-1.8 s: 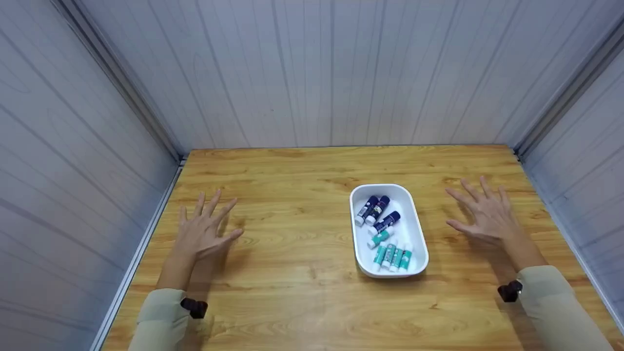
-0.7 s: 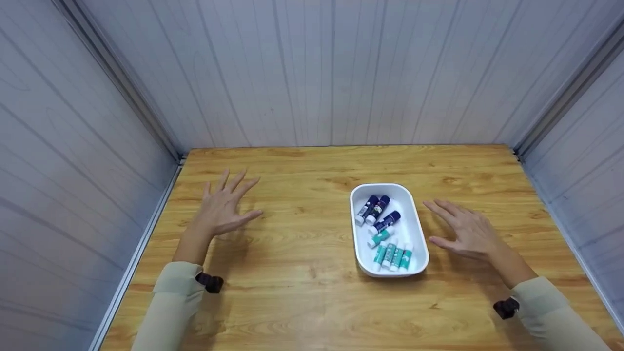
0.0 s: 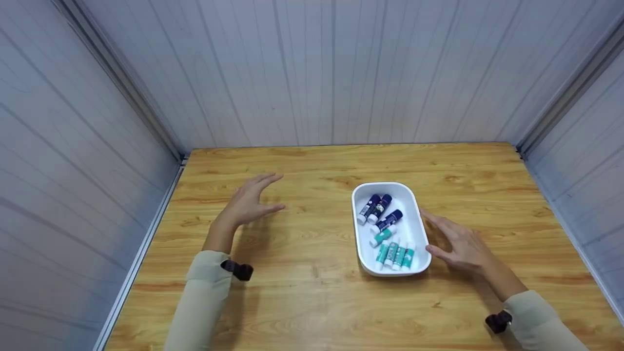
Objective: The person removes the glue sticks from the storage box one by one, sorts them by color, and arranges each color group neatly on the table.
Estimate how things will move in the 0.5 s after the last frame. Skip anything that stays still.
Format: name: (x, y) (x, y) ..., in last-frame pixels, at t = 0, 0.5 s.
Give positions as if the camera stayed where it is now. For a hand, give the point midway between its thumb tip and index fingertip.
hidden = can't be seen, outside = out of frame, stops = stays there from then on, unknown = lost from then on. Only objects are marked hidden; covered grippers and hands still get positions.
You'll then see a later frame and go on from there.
left hand: (280, 188) (298, 190)

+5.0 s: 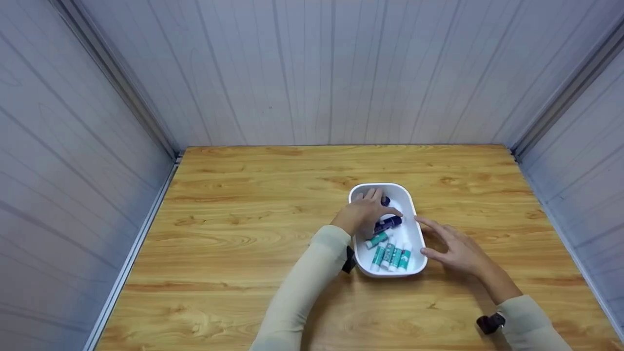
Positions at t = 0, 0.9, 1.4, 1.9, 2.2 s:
dark blue glue stick: (387, 224) (386, 221) (389, 213) (384, 204) (379, 200)
left hand: (384, 223) (383, 222) (387, 216) (383, 207) (378, 202)

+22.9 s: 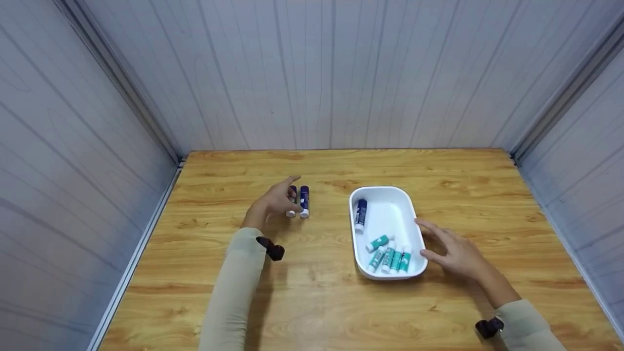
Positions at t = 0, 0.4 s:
left hand: (298, 191) (312, 188)

